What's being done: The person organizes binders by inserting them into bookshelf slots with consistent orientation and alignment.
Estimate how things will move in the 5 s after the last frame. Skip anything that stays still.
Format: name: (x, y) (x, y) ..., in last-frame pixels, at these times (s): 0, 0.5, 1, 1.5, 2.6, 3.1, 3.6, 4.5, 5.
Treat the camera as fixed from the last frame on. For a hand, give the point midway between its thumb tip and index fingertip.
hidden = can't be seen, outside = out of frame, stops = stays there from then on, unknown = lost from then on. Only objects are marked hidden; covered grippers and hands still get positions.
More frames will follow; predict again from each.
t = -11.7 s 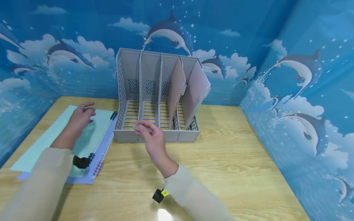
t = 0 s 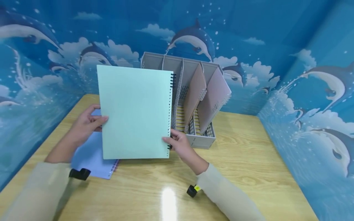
mint green spiral notebook: (136, 114) (147, 114) (155, 115) (157, 118) (163, 124) (164, 125) (166, 125) (167, 126) (164, 122)
left hand: (106, 113) (117, 114) (125, 114) (127, 116) (132, 121) (128, 109) (124, 105) unknown
right hand: (162, 135) (172, 138) (178, 138) (181, 138) (185, 131) (186, 131) (187, 132) (189, 133) (185, 130)

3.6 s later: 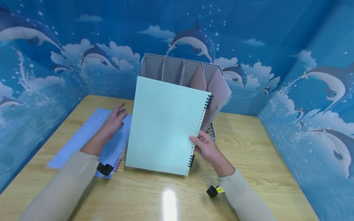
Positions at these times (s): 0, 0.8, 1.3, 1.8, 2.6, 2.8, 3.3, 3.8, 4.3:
mint green spiral notebook: (166, 126) (168, 126) (165, 122) (176, 113) (188, 104) (191, 101) (196, 97) (199, 93) (197, 90)
right hand: (187, 133) (189, 133) (185, 130) (196, 125) (205, 118) (207, 117) (210, 114) (211, 112) (206, 111)

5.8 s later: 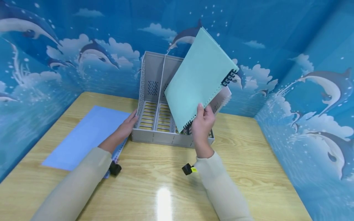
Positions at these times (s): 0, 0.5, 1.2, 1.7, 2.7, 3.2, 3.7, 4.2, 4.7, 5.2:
mint green spiral notebook: (197, 80) (192, 83) (187, 82) (185, 83) (181, 87) (181, 88) (180, 90) stops
right hand: (200, 101) (192, 99) (187, 96) (185, 96) (182, 100) (181, 102) (180, 104) stops

